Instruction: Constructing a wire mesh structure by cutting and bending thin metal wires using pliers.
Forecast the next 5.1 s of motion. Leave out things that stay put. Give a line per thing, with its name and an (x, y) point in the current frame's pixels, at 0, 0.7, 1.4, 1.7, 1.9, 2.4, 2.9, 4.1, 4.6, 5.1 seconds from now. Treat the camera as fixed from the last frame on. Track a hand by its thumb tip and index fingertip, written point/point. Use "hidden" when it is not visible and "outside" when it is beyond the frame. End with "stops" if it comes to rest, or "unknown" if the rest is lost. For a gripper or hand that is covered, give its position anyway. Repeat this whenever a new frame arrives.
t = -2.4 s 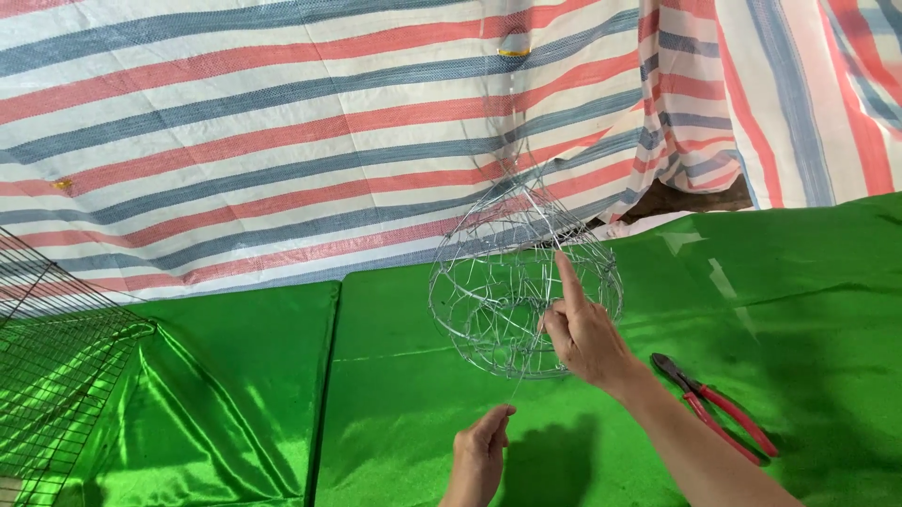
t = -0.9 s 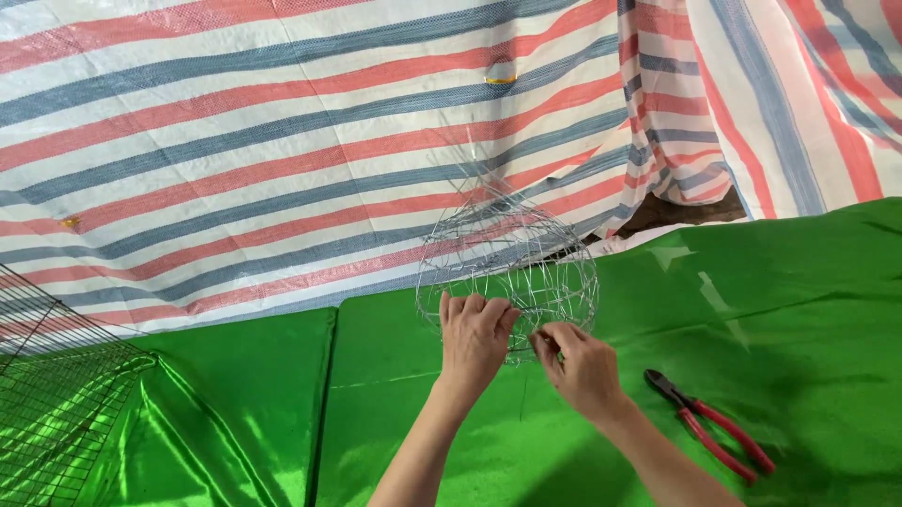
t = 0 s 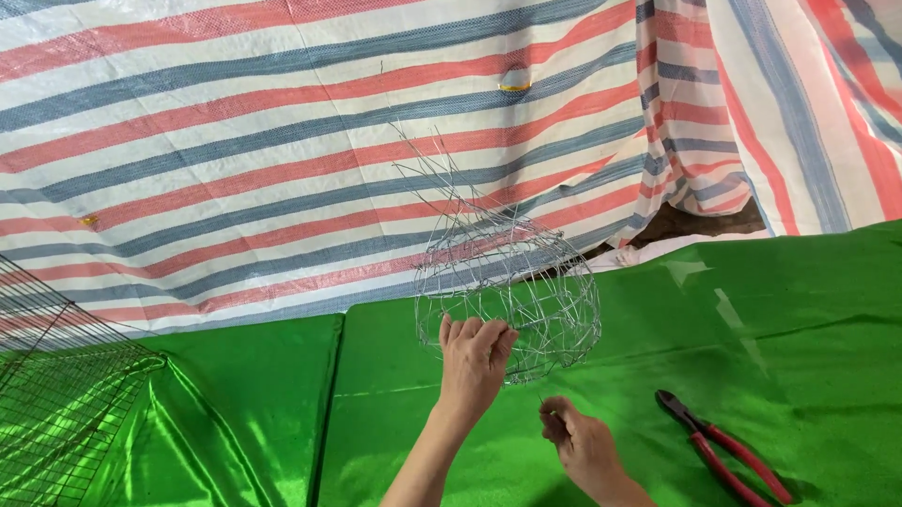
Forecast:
round wire mesh cage: (507, 292) (507, 294) (507, 294) (508, 296) (506, 296) (514, 297) (519, 305) (540, 337) (537, 336) (532, 335)
long thin wire strand: (541, 400) (562, 414) (592, 429) (593, 427) (606, 433) (592, 443) (575, 459) (596, 462) stops
left hand: (513, 336)/(505, 336) (512, 337)/(508, 338) (521, 339)/(511, 348) (520, 341)/(512, 349) (519, 341)/(512, 347) (532, 352)/(522, 355) (545, 378)/(530, 376) (572, 396)/(569, 381) (569, 391)/(570, 374) (571, 395)/(567, 384)
right hand: (545, 424)/(543, 413) (579, 445)/(567, 438) (606, 438)/(602, 438) (600, 434)/(578, 422) (612, 432)/(594, 416) (594, 447)/(580, 431) (573, 459)/(554, 450) (565, 413)/(561, 389) (580, 396)/(579, 378) (587, 389)/(583, 373)

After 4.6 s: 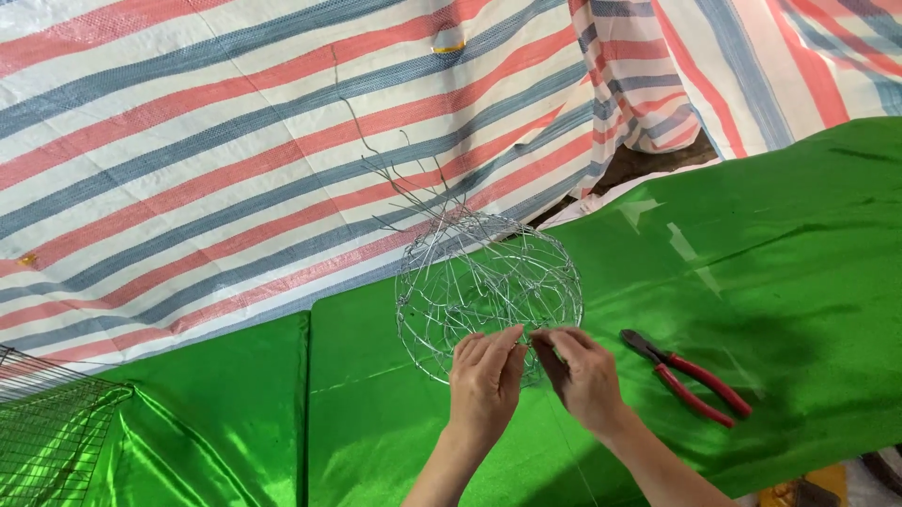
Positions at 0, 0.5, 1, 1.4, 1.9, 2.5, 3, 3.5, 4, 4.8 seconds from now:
round wire mesh cage: (489, 299) (484, 299) (482, 298) (479, 295) (481, 295) (474, 291) stops
long thin wire strand: (555, 417) (554, 413) (550, 415) (543, 408) (543, 407) (545, 395) (545, 395) (548, 392) (552, 394) (552, 399)
left hand: (523, 347)/(522, 331) (529, 351)/(523, 340) (524, 349)/(514, 355) (498, 327)/(482, 314) (498, 315)/(487, 318) (481, 296)/(475, 305) (476, 295)/(470, 304) (481, 296)/(475, 306) (485, 296)/(479, 308) (495, 289)/(474, 313)
right hand: (541, 350)/(537, 332) (543, 342)/(537, 327) (533, 344)/(527, 345) (534, 331)/(525, 322) (531, 318)/(518, 334) (506, 318)/(516, 343) (508, 310)/(526, 340) (518, 314)/(537, 340) (516, 309)/(534, 330) (525, 336)/(530, 318)

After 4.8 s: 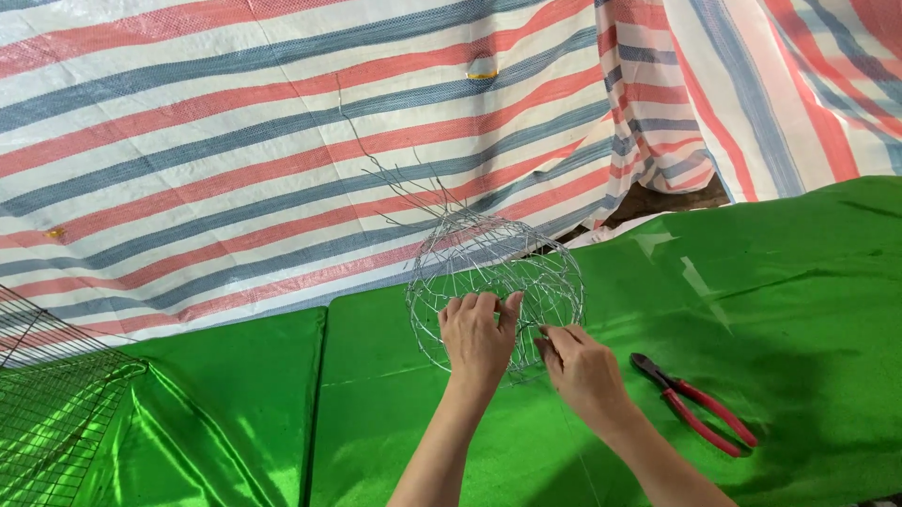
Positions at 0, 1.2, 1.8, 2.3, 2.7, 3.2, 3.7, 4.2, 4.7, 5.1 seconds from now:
long thin wire strand: (564, 411) (569, 400) (563, 407) (571, 405) (573, 402) (576, 407) (583, 407) (584, 411) (553, 424) (565, 417)
left hand: (520, 297)/(496, 319) (505, 296)/(469, 296) (522, 307)/(480, 304) (537, 328)/(530, 304) (515, 323)/(538, 303) (528, 320)/(536, 328) (528, 315)/(531, 320) (528, 310)/(530, 316) (534, 324)/(520, 312) (539, 326)/(542, 311)
right hand: (542, 348)/(547, 331) (552, 336)/(553, 334) (536, 337)/(522, 325) (541, 336)/(538, 334) (551, 341)/(545, 333) (552, 338)/(543, 343) (548, 340)/(545, 347) (548, 334)/(543, 345) (537, 383)/(536, 375) (552, 387)/(543, 365)

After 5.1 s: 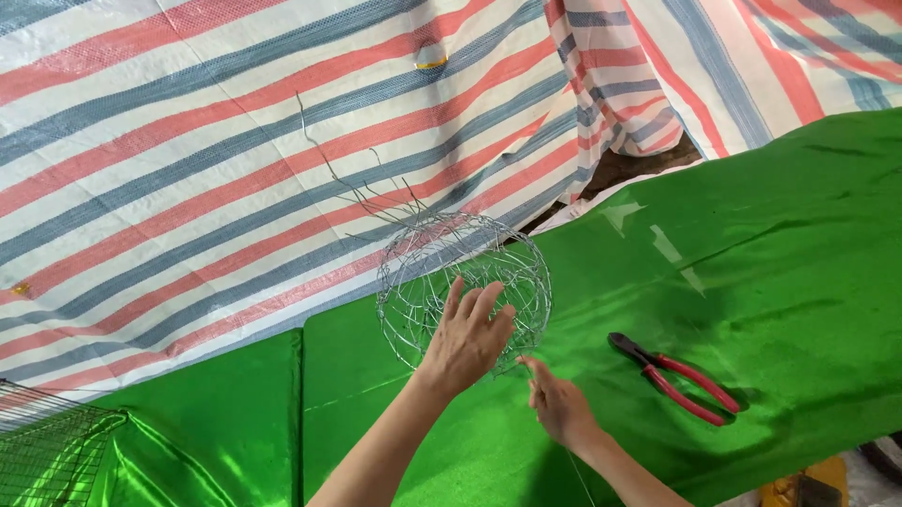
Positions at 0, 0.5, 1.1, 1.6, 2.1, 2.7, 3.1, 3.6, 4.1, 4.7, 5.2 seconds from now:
round wire mesh cage: (464, 293) (461, 296) (458, 286) (458, 286) (458, 289) (446, 287) (430, 297) (411, 260) (411, 302) (416, 305) (421, 305)
long thin wire strand: (550, 408) (551, 410) (542, 404) (523, 403) (523, 403) (527, 396) (516, 392) (511, 370) (514, 383) (510, 389) (515, 391)
left hand: (505, 325)/(507, 310) (510, 346)/(502, 325) (471, 318)/(475, 309) (469, 318)/(473, 295) (470, 321)/(476, 300) (443, 309)/(451, 295) (420, 311)/(424, 290) (401, 291)/(413, 289) (408, 309)/(417, 299) (419, 319)/(425, 302) (422, 319)/(427, 301)
right hand: (534, 380)/(522, 358) (537, 393)/(520, 369) (526, 374)/(517, 371) (510, 381)/(503, 383) (504, 379)/(499, 381) (499, 354)/(495, 348) (493, 354)/(487, 347) (490, 325)/(492, 314) (484, 339)/(480, 311) (452, 330)/(460, 299) (463, 322)/(465, 309)

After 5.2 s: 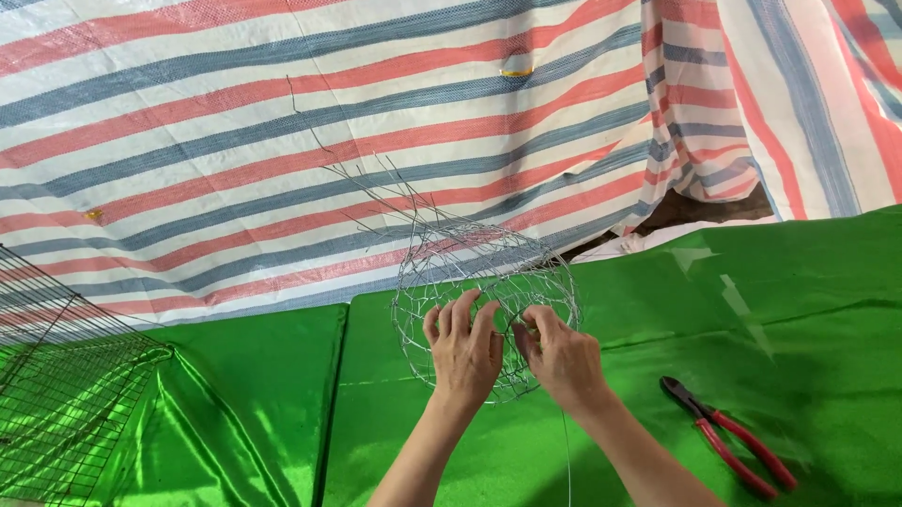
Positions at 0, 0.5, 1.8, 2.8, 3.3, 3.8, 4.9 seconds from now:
left hand: (486, 323)/(495, 306) (487, 326)/(499, 303) (502, 331)/(506, 305) (498, 327)/(495, 318) (480, 330)/(489, 312) (479, 330)/(489, 314) (442, 327)/(485, 313)
right hand: (520, 334)/(526, 321) (524, 329)/(521, 308) (522, 315)/(518, 306) (515, 322)/(519, 316) (529, 356)/(538, 340) (533, 348)/(544, 333) (495, 339)/(492, 336)

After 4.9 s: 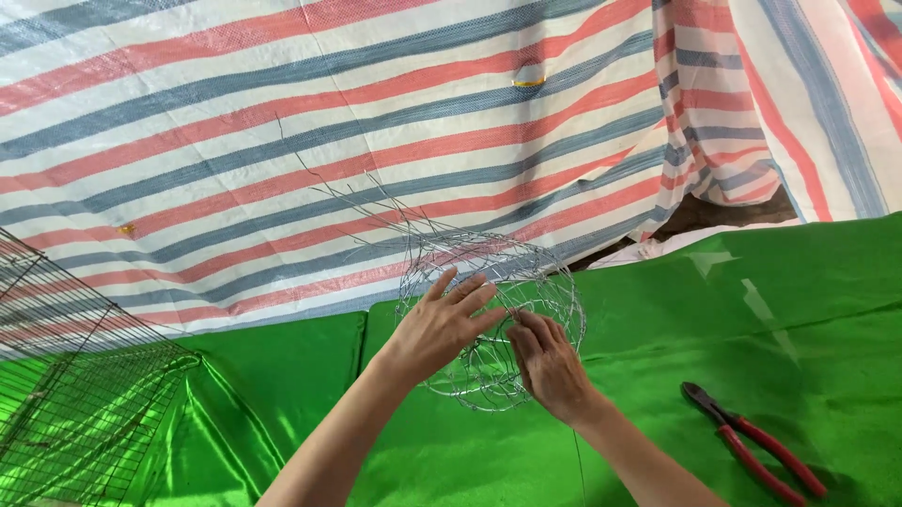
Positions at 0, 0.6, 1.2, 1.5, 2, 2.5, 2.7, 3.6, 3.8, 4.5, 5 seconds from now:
long thin wire strand: (574, 425) (575, 427) (587, 431) (588, 436) (588, 436) (591, 438) (589, 440) (581, 429) (583, 429) (566, 425) (553, 423)
left hand: (459, 328)/(501, 314) (491, 320)/(496, 310) (507, 330)/(495, 317) (509, 334)/(507, 294) (513, 333)/(512, 287) (525, 330)/(520, 271) (521, 327)/(517, 283) (508, 303)/(511, 290) (506, 301)/(511, 291) (505, 300)/(511, 288) (491, 296)/(495, 284)
right hand: (511, 340)/(508, 337) (512, 345)/(516, 336) (508, 342)/(514, 327) (514, 338)/(521, 327) (513, 332)/(521, 326) (532, 328)/(527, 320) (535, 330)/(529, 320) (537, 331)/(539, 338) (537, 336)/(537, 339) (532, 328)/(548, 346) (541, 329)/(536, 319)

